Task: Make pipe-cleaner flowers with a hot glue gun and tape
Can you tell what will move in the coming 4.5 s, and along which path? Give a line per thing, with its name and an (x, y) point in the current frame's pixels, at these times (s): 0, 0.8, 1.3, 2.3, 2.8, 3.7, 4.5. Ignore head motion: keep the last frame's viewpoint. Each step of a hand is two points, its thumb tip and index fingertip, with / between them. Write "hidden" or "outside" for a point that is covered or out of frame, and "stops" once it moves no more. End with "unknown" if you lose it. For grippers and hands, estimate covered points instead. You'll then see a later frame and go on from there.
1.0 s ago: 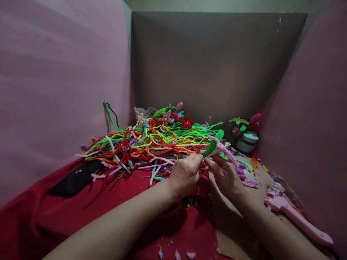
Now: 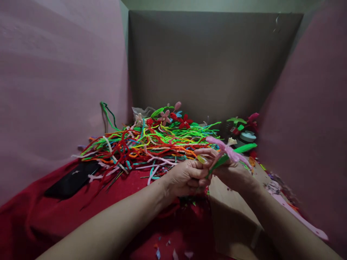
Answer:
pink pipe-cleaner flower with green leaf: (225, 153) (217, 145) (222, 147) (215, 143) (220, 147) (214, 144) (216, 147)
left hand: (212, 174)/(207, 173) (204, 161)/(203, 167) (212, 164)/(204, 172) (208, 162)/(199, 172) (212, 166)/(210, 177) (207, 162)/(200, 170) (206, 165)/(206, 168)
right hand: (208, 170)/(204, 156) (205, 160)/(199, 153) (210, 161)/(205, 155) (207, 160)/(204, 155) (211, 164)/(204, 150) (204, 159)/(201, 154) (205, 159)/(203, 156)

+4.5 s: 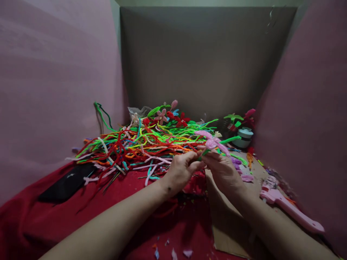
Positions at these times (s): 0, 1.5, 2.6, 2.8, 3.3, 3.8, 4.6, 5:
left hand: (203, 163)/(203, 166) (198, 162)/(196, 169) (197, 162)/(197, 166) (194, 160)/(196, 165) (202, 159)/(198, 167) (206, 166)/(203, 171) (205, 158)/(201, 169) (205, 165)/(202, 172)

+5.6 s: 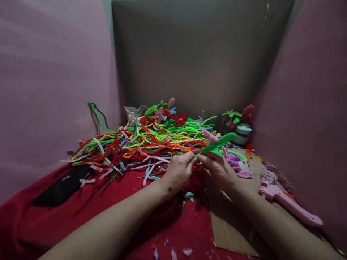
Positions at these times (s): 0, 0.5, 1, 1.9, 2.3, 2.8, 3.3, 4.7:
left hand: (196, 160)/(201, 161) (202, 158)/(198, 165) (202, 162)/(201, 168) (202, 166)/(201, 161) (199, 162)/(200, 166) (198, 161)/(200, 164) (203, 157)/(200, 163) (203, 157)/(200, 166)

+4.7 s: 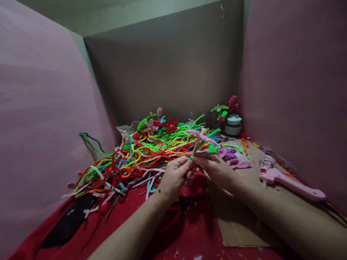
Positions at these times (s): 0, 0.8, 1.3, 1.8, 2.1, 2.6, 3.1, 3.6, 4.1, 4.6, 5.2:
pink pipe-cleaner flower with green leaf: (199, 140) (203, 142) (200, 140) (200, 140) (198, 140) (201, 143) (201, 142) (202, 142) (204, 144) (203, 141) (206, 142)
left hand: (195, 160)/(194, 169) (195, 165)/(196, 164) (194, 161)/(194, 166) (195, 164)/(195, 172) (194, 161)/(195, 169) (188, 167)/(192, 168) (197, 163)/(193, 173) (194, 162)/(196, 171) (191, 163)/(192, 170) (195, 161)/(196, 170) (195, 167)/(194, 170)
right hand: (193, 159)/(186, 155) (194, 160)/(190, 160) (192, 161)/(185, 157) (196, 164)/(187, 157) (194, 161)/(187, 156) (191, 161)/(183, 157) (194, 162)/(186, 158) (193, 161)/(189, 160) (191, 161)/(186, 159) (195, 161)/(188, 157) (194, 160)/(194, 161)

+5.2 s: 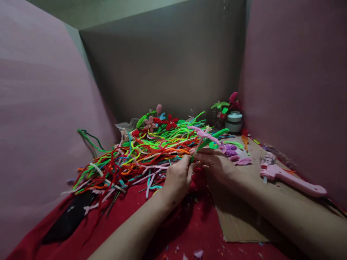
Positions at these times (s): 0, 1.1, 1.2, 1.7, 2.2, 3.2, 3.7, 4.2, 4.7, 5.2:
pink pipe-cleaner flower with green leaf: (206, 138) (200, 135) (199, 134) (198, 137) (197, 138) (191, 149) (194, 145) (196, 142) (194, 142) (191, 146)
left hand: (194, 164)/(194, 167) (192, 162)/(194, 169) (193, 163)/(194, 169) (193, 162)/(193, 170) (184, 150)/(184, 152) (170, 147)/(168, 150) (173, 149)/(169, 154) (172, 148)/(171, 154) (164, 141)/(167, 143) (186, 158)/(189, 151)
right hand: (194, 157)/(194, 157) (195, 160)/(188, 154) (195, 161)/(189, 155) (192, 157)/(191, 157) (191, 157)/(188, 160) (193, 163)/(189, 165) (193, 160)/(190, 163) (194, 158)/(193, 160) (193, 159)/(191, 161) (192, 163)/(191, 167)

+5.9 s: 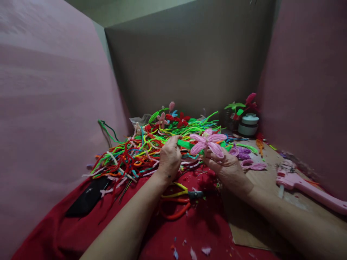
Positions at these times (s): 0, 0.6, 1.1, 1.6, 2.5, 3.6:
pink pipe-cleaner flower with green leaf: (205, 142) (206, 142) (210, 139) (205, 143) (205, 142) (215, 141)
left hand: (175, 147)/(183, 138) (180, 143)/(182, 137) (186, 146)/(183, 134) (179, 145)/(187, 138) (187, 147)/(187, 146) (201, 161)/(204, 162)

